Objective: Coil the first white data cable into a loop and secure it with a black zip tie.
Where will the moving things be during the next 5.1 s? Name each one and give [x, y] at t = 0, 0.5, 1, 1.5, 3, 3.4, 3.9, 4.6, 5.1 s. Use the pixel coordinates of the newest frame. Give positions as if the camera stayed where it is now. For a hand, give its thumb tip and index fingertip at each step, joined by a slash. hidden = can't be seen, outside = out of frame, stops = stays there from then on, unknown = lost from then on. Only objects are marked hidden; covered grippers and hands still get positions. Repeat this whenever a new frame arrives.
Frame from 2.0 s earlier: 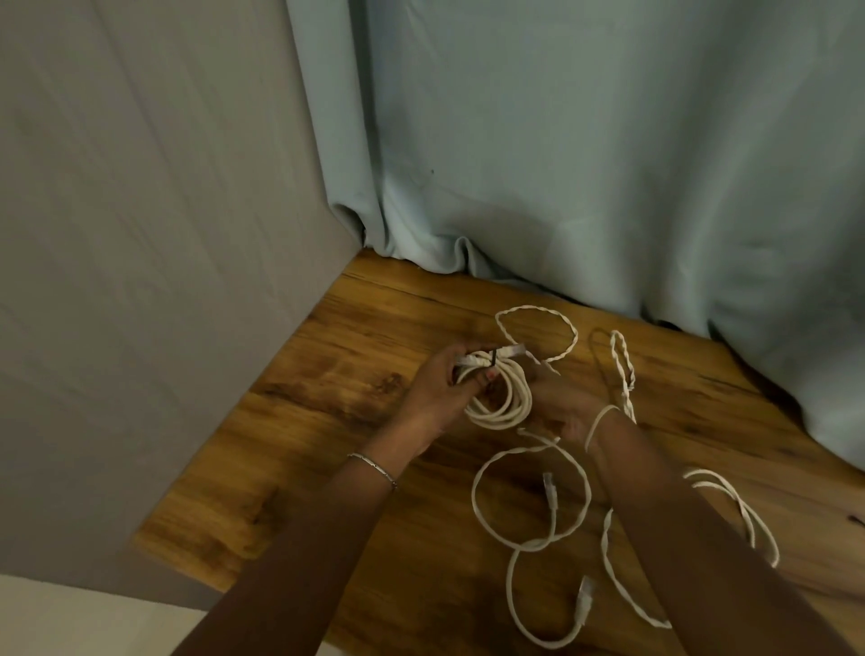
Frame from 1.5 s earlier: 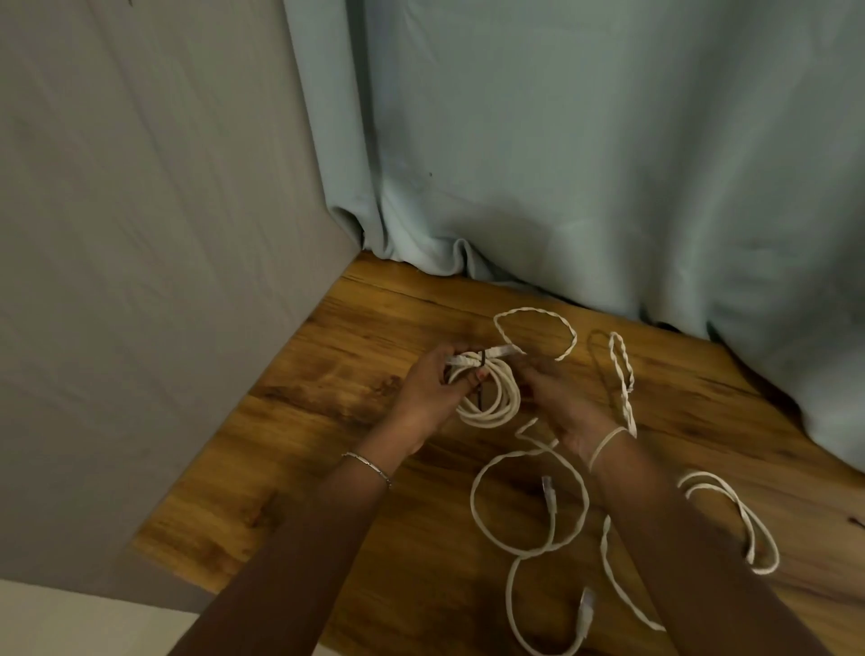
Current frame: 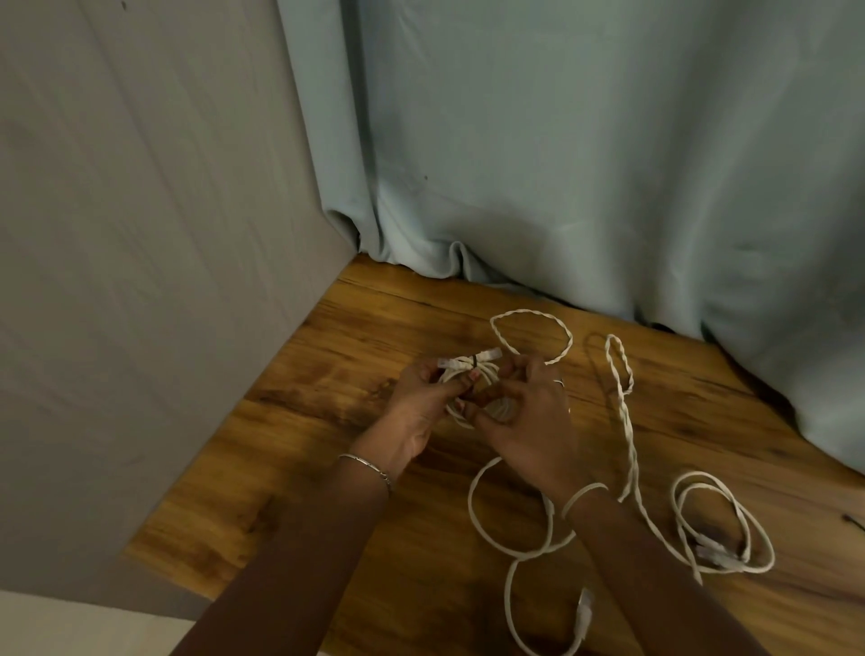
smooth white data cable: [472, 381] [476, 404] [484, 410] [484, 411] [480, 407] [476, 409] [472, 413] [480, 406] [480, 399]
black zip tie: [476, 363] [480, 372] [492, 374] [494, 373] [484, 375] [491, 380] [478, 382] [495, 383] [495, 380]
right hand: [461, 406]/[475, 401] [495, 374]/[493, 369] [497, 361]/[496, 366] [494, 362]/[495, 365] [480, 389]/[485, 365] [480, 416]/[487, 370] [482, 400]/[471, 394] [501, 375]/[501, 367] [487, 380]/[489, 376]

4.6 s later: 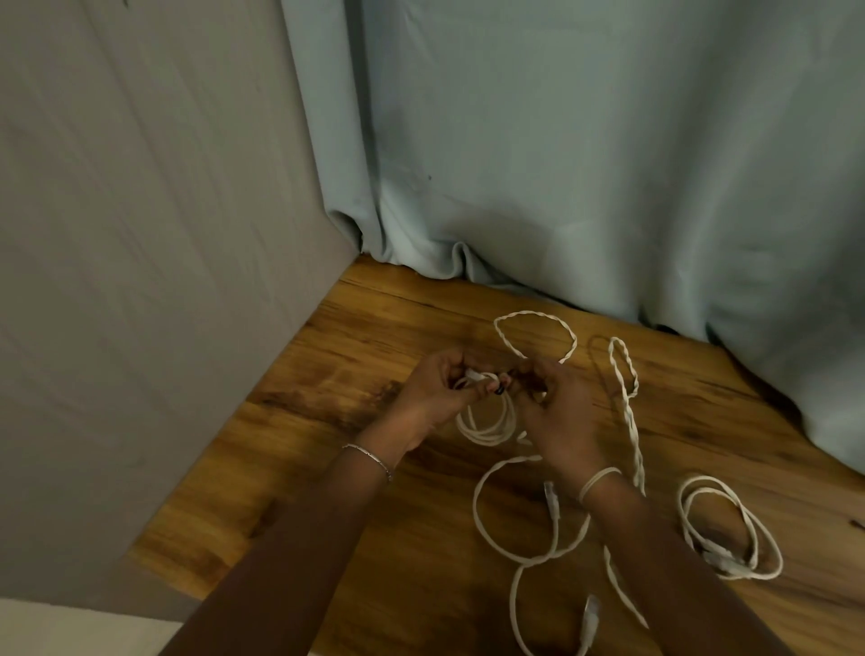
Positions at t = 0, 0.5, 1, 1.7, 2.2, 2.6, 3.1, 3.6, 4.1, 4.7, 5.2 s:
smooth white data cable: [485, 410] [486, 402] [497, 394] [495, 392] [496, 392] [496, 391] [496, 392] [489, 396] [500, 396] [488, 427] [531, 521]
black zip tie: [500, 387] [501, 383] [496, 376] [494, 375] [497, 373] [499, 373] [498, 371] [494, 370] [506, 367] [491, 389] [540, 478]
left hand: [496, 388]/[494, 371] [493, 392]/[491, 373] [490, 380]/[496, 366] [487, 379]/[495, 366] [489, 377]/[501, 370] [495, 378]/[505, 367] [492, 381]/[503, 368] [491, 373]/[496, 364] [511, 386]/[513, 355] [503, 394]/[500, 365] [541, 462]/[543, 440]
right hand: [506, 378]/[506, 370] [493, 384]/[494, 379] [489, 382]/[489, 381] [492, 382]/[495, 384] [498, 382]/[497, 378] [500, 379]/[496, 372] [498, 380]/[493, 374] [495, 376]/[500, 366] [504, 370]/[508, 361] [499, 393]/[504, 377] [549, 469]/[549, 449]

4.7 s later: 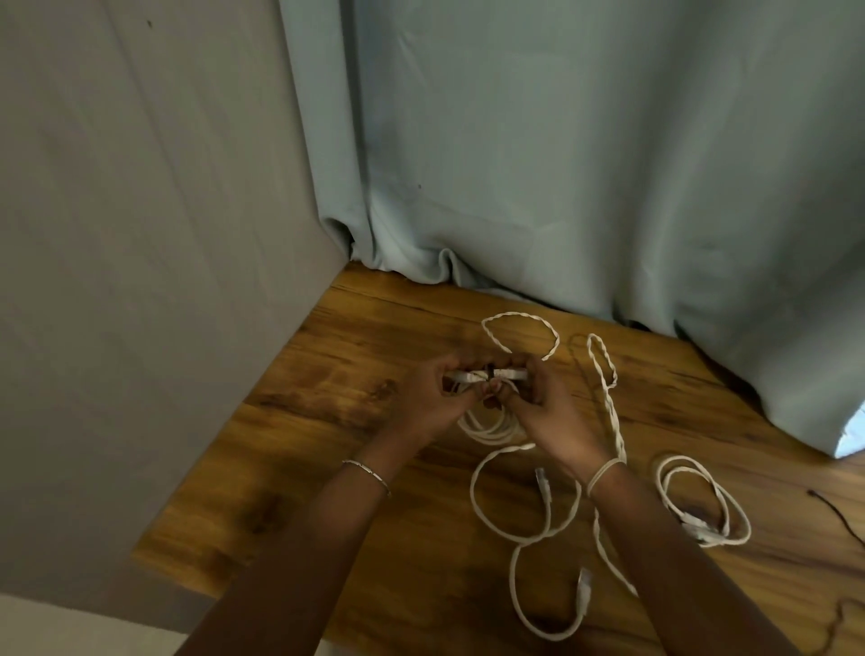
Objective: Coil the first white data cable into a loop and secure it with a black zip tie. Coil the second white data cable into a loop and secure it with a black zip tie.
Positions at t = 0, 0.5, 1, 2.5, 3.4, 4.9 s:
smooth white data cable: [488, 406] [529, 472] [670, 550] outside outside outside
black zip tie: [491, 371] [537, 439] [702, 533] outside outside outside
twisted white data cable: [524, 448] [524, 448] [524, 448] hidden [545, 453] [540, 427]
left hand: [497, 382]/[494, 355] [534, 443]/[535, 422] [668, 511]/[683, 498] outside [577, 517]/[586, 505] [529, 424]/[549, 439]
right hand: [492, 383]/[496, 369] [541, 449]/[541, 431] [678, 523]/[689, 496] outside [617, 557]/[631, 526] [550, 443]/[563, 439]

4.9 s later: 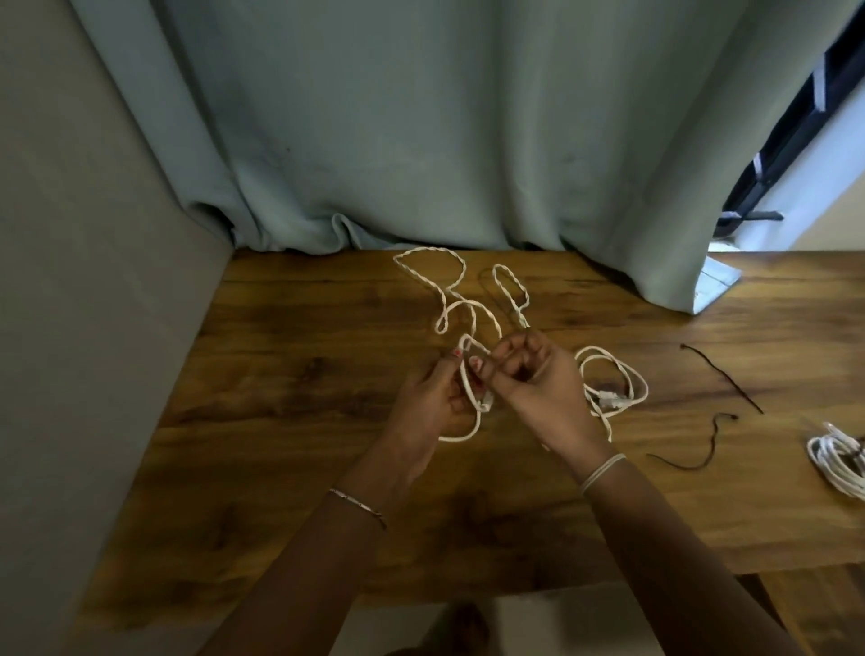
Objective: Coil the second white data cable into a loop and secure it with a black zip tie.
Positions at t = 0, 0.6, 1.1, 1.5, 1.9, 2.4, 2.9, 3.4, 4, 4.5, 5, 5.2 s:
twisted white data cable: [468, 352] [441, 298] [401, 319] [387, 263] [354, 259] [329, 281] [320, 271] [348, 259] [366, 249] [338, 274] [346, 271] [354, 273]
left hand: [457, 354]/[478, 361] [400, 229]/[439, 239] [357, 240]/[376, 253] [377, 258]/[410, 282] [342, 222]/[380, 238] [289, 230]/[322, 234] [306, 247]/[318, 245] [329, 230]/[352, 258] [344, 208]/[371, 245] [301, 220]/[329, 240] [339, 249]/[363, 267] [343, 246]/[380, 278]
right hand: [480, 363]/[490, 355] [449, 300]/[430, 289] [396, 323]/[390, 323] [384, 258]/[385, 256] [363, 243]/[353, 252] [347, 311]/[357, 321] [344, 292]/[360, 299] [352, 252]/[357, 243] [356, 220]/[357, 229] [355, 317]/[366, 332] [353, 253]/[358, 256] [358, 244]/[357, 239]

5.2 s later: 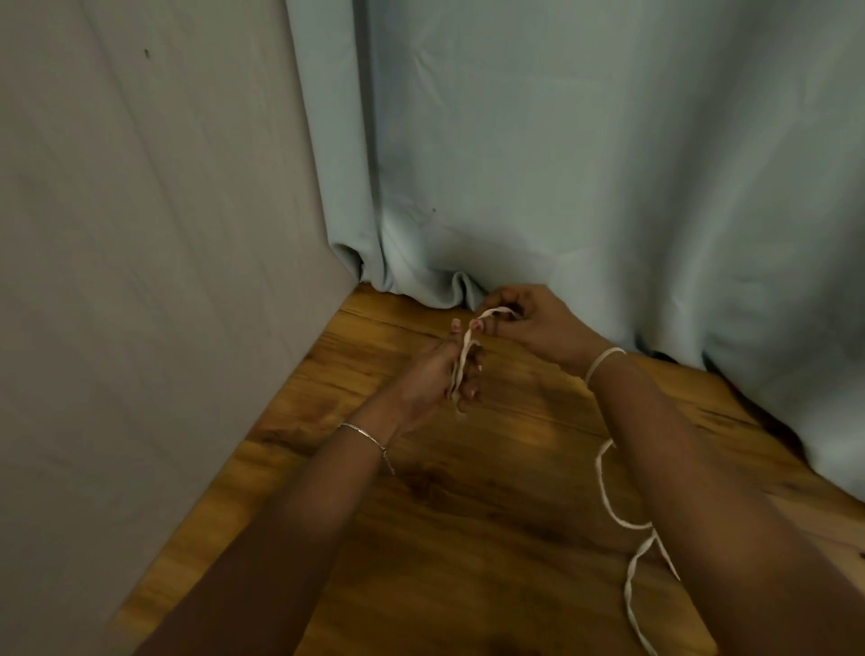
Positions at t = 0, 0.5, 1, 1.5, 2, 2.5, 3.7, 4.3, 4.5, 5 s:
twisted white data cable: [464, 357] [468, 347] [453, 350] [451, 336] [455, 347] [452, 323] [449, 355] [416, 332] [403, 342] [412, 375]
left hand: [460, 323]/[488, 365] [451, 287]/[484, 327] [441, 290]/[463, 314] [455, 295]/[462, 324] [458, 286]/[482, 351] [426, 268]/[456, 302] [430, 299]/[487, 343] [376, 282]/[424, 303] [371, 292]/[408, 305] [401, 311]/[428, 360]
right hand: [475, 324]/[475, 319] [479, 334]/[461, 341] [454, 398]/[465, 411] [470, 358]/[459, 366] [468, 312]/[471, 333] [472, 310]/[457, 315] [458, 309]/[464, 325] [455, 379]/[444, 396] [436, 391]/[428, 422] [430, 393]/[427, 414]

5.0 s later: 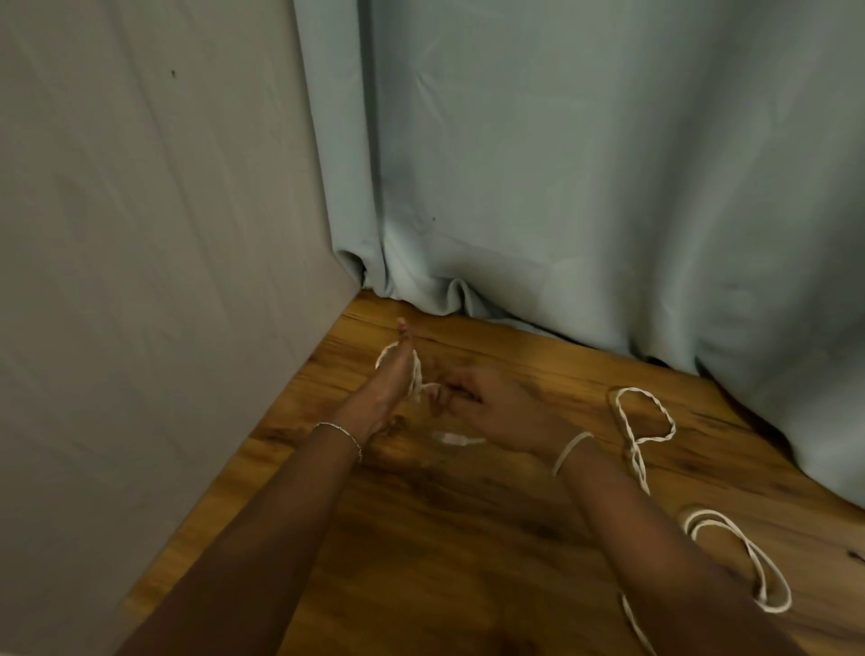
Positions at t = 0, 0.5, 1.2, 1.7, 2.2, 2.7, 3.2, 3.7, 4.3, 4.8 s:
twisted white data cable: [411, 372] [465, 382] [426, 361] [445, 384] [456, 414] [457, 409] [481, 401] [503, 403] [556, 481] [685, 588]
left hand: [402, 312]/[427, 360] [442, 319]/[504, 385] [409, 311]/[442, 348] [436, 325]/[474, 390] [445, 327]/[492, 399] [429, 325]/[494, 385] [481, 373]/[480, 371] [499, 397]/[496, 371] [557, 464]/[558, 452] [696, 566]/[685, 544]
right hand: [428, 388]/[425, 408] [472, 328]/[488, 355] [445, 408]/[445, 415] [452, 394]/[451, 378] [449, 409]/[457, 381] [444, 388]/[449, 381] [483, 368]/[479, 370] [512, 370]/[518, 370] [586, 452]/[585, 451] [729, 556]/[726, 558]

